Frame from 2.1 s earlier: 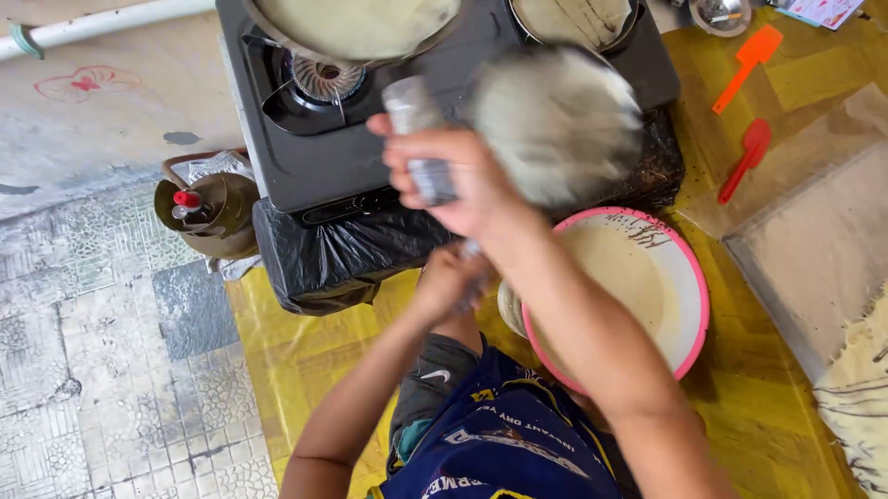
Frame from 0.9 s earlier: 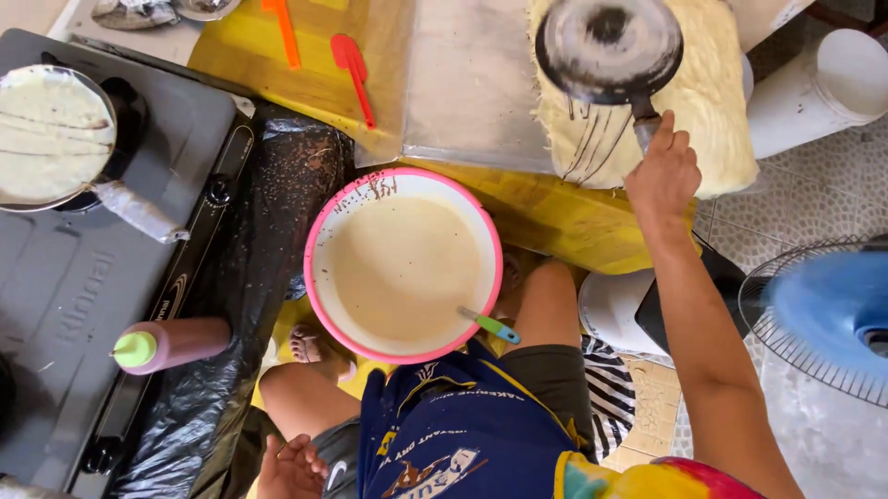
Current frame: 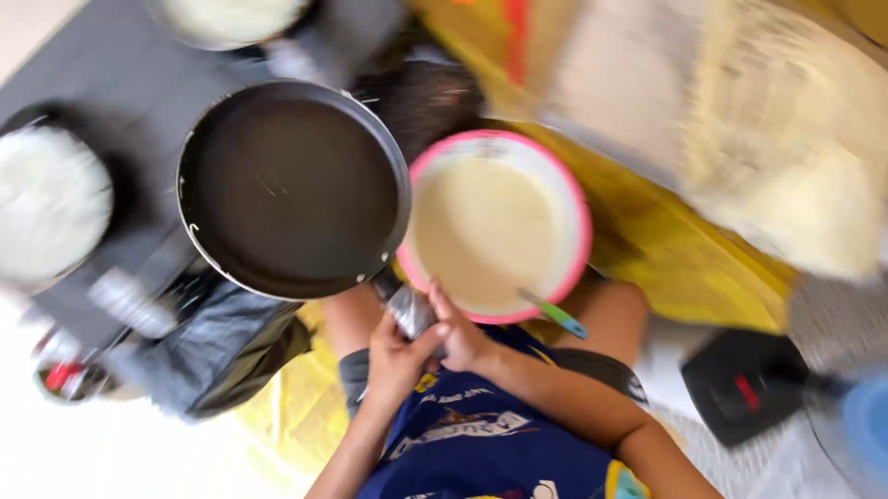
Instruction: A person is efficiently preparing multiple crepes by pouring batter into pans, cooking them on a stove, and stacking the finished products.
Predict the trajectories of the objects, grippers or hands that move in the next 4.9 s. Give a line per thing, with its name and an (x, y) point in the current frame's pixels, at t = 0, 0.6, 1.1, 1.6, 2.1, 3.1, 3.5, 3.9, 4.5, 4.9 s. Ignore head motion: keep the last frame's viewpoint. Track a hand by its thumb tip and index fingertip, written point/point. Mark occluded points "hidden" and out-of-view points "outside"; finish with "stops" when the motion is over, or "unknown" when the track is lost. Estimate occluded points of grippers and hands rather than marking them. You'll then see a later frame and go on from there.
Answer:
small frying pan with wrapped handle: (294, 190) (219, 292) (485, 256) (455, 245) (64, 316) (460, 222) (474, 214) (448, 203) (478, 167) (509, 239)
squeeze bottle with green cap: (311, 204) (349, 191) (546, 289) (563, 275) (304, 194) (292, 196) stops
ladle with green handle: (551, 312) (551, 312) (551, 312) (551, 312) (562, 298) (590, 265) (547, 251) (554, 214) (539, 241) (552, 234)
left hand: (447, 327)/(427, 311) (308, 405)/(307, 435) (467, 358)/(456, 370) (443, 356)/(437, 368) (258, 413)/(253, 420) (422, 296)/(385, 306) (441, 285)/(432, 307) (421, 283)/(423, 310) (469, 273)/(473, 294) (476, 288)/(462, 310)
right hand: (426, 284)/(398, 301) (308, 211)/(340, 166) (517, 320)/(532, 272) (506, 288)/(552, 244) (283, 225)/(305, 170) (635, 291)/(642, 279) (611, 307)/(608, 276) (619, 274)/(613, 244) (618, 312)/(612, 282) (598, 294)/(604, 263)

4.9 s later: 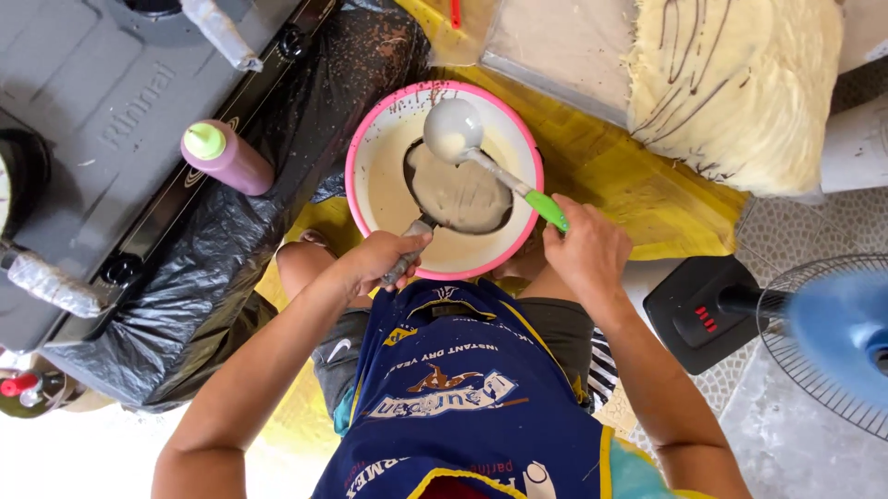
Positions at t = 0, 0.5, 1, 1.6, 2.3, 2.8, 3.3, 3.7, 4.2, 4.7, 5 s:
small frying pan with wrapped handle: (459, 184) (476, 172) (490, 145) (408, 146) (441, 164) (405, 190) outside outside outside stops
small frying pan with wrapped handle: outside outside outside outside outside outside outside (562, 35) (742, 23) outside outside
ladle with green handle: (499, 173) (532, 171) (487, 176) (530, 208) (500, 243) (511, 241) (522, 240) stops
left hand: (430, 237)/(419, 262) (441, 272)/(439, 288) (467, 275)/(462, 282) (392, 244)/(362, 255) (353, 233)/(354, 243) (406, 257)/(407, 281) (224, 10)/(259, 43) outside/(236, 25) (483, 218)/(484, 238) (494, 231)/(483, 251) (484, 201)/(457, 155)
right hand: (550, 230)/(554, 199) (588, 237)/(595, 206) (563, 244)/(560, 214) (572, 249)/(576, 229) (511, 258)/(516, 248) outside/(223, 46) outside (616, 179)/(596, 198) (727, 170)/(774, 121) (792, 94)/(814, 51) (505, 153)/(510, 168)

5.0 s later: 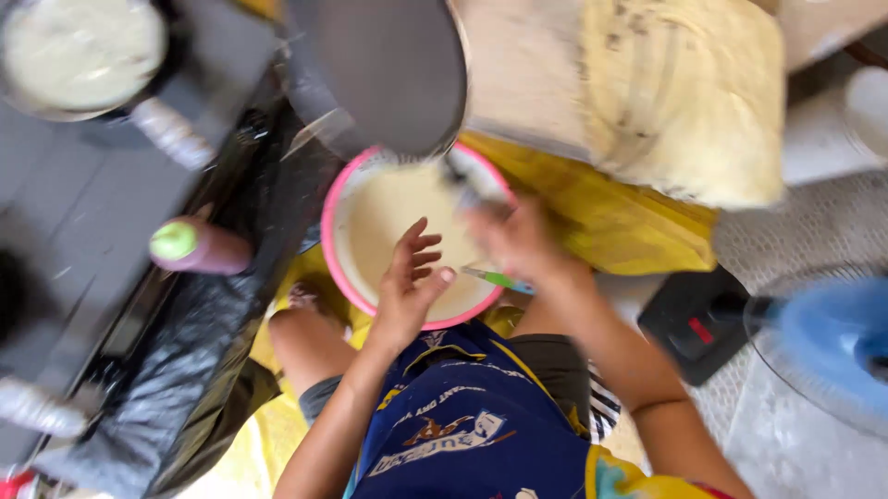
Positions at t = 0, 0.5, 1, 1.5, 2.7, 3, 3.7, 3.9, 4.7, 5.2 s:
small frying pan with wrapped handle: (377, 69) (41, 353) (295, 290) (384, 275) (276, 264) (494, 273) (389, 255) (362, 271) (357, 263) (393, 256)
squeeze bottle with green cap: (201, 248) (210, 245) (397, 293) (467, 262) (234, 218) stops
ladle with green handle: (494, 277) (494, 277) (494, 277) (494, 277) (494, 277) (497, 279) (503, 283) (490, 278) (507, 256) (477, 258)
left hand: (452, 270)/(422, 224) (238, 422)/(248, 441) (360, 380)/(370, 393) (418, 357)/(421, 376) (365, 365)/(362, 389) (466, 371)/(454, 383) (388, 358)/(387, 396) (369, 364)/(364, 399) (358, 344)/(334, 363) (376, 314)/(375, 339)
right hand: (468, 215)/(476, 229) (226, 292)/(227, 203) (381, 328)/(381, 255) (467, 286)/(475, 227) (269, 279)/(231, 235) (419, 235)/(424, 235) (503, 302)/(525, 280) (505, 292)/(507, 289) (552, 265)/(553, 264) (553, 301)/(541, 276)

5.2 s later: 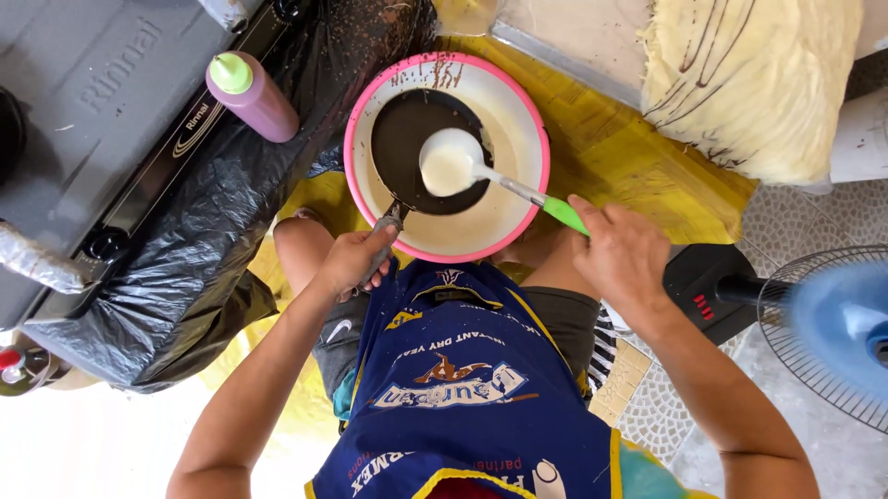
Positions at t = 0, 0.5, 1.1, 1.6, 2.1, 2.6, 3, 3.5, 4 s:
small frying pan with wrapped handle: (430, 151) (410, 136) (479, 151) (499, 158) (443, 159) (452, 168) (440, 171) (436, 161) (284, 76)
ladle with green handle: (508, 183) (507, 136) (515, 167) (558, 150) (551, 189) (502, 228) (504, 235) hidden hidden
left hand: (392, 227)/(388, 254) (385, 240)/(401, 264) (435, 213)/(436, 245) (442, 251)/(435, 270) (398, 243)/(370, 251) (363, 242)/(356, 257) (366, 245)/(369, 252) (404, 246)/(402, 251) (325, 246)/(338, 252)
right hand: (583, 235)/(575, 207) (591, 208)/(583, 169) (575, 231)/(574, 195) (605, 228)/(615, 192) (596, 236)/(597, 214) (528, 258)/(522, 239) (520, 253)/(515, 240) (239, 259)/(219, 232) outside

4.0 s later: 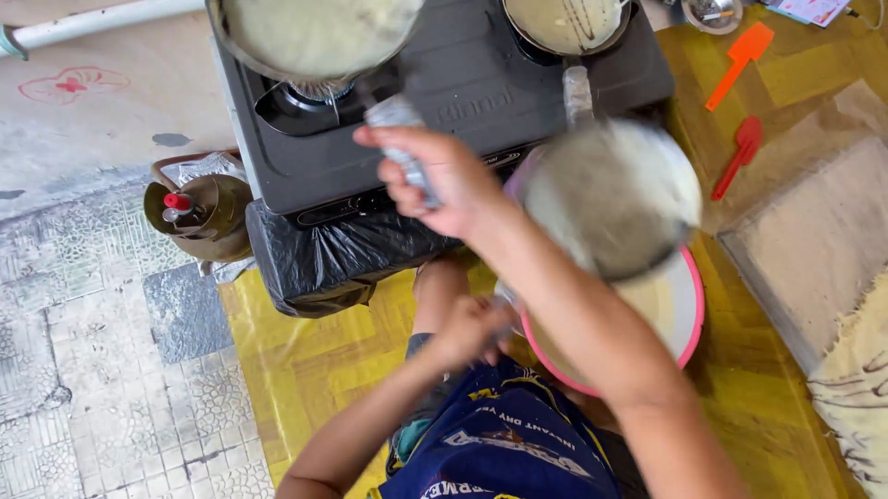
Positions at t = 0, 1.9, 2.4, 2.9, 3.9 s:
small frying pan with wrapped handle: (316, 25) outside hidden hidden (439, 235)
small frying pan with wrapped handle: (610, 198) hidden (454, 128) stops
left hand: (518, 311)/(519, 320) (362, 254)/(361, 247) (338, 215)/(371, 212) (379, 234)/(419, 237) (444, 387)/(436, 395)
right hand: (377, 128)/(362, 135) (876, 483)/outside unknown

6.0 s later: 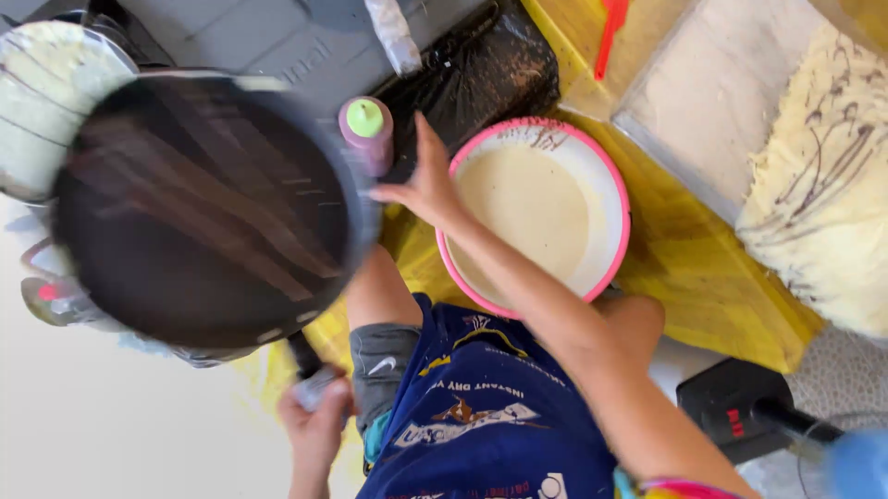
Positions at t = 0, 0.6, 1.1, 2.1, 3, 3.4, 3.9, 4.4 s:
small frying pan with wrapped handle: (208, 208) (502, 230) (519, 219) (532, 159) (582, 240) (584, 243) (556, 233) (525, 213)
ladle with green handle: (597, 296) (604, 276) (628, 277) (638, 267) (675, 265) (676, 249) (580, 305) (570, 303)
left hand: (347, 382)/(351, 382) (452, 316)/(421, 315) (467, 279)/(454, 297) (504, 276)/(506, 294) (517, 326)/(506, 342) (509, 322)/(497, 340) (455, 303)/(443, 315) (445, 291)/(439, 289)
right hand: (381, 192)/(420, 123) (634, 296)/(634, 293) (672, 328)/(672, 300) (690, 332)/(679, 302) (689, 330)/(699, 298) (680, 314)/(699, 285) (594, 335)/(596, 323) (582, 323)/(583, 310)

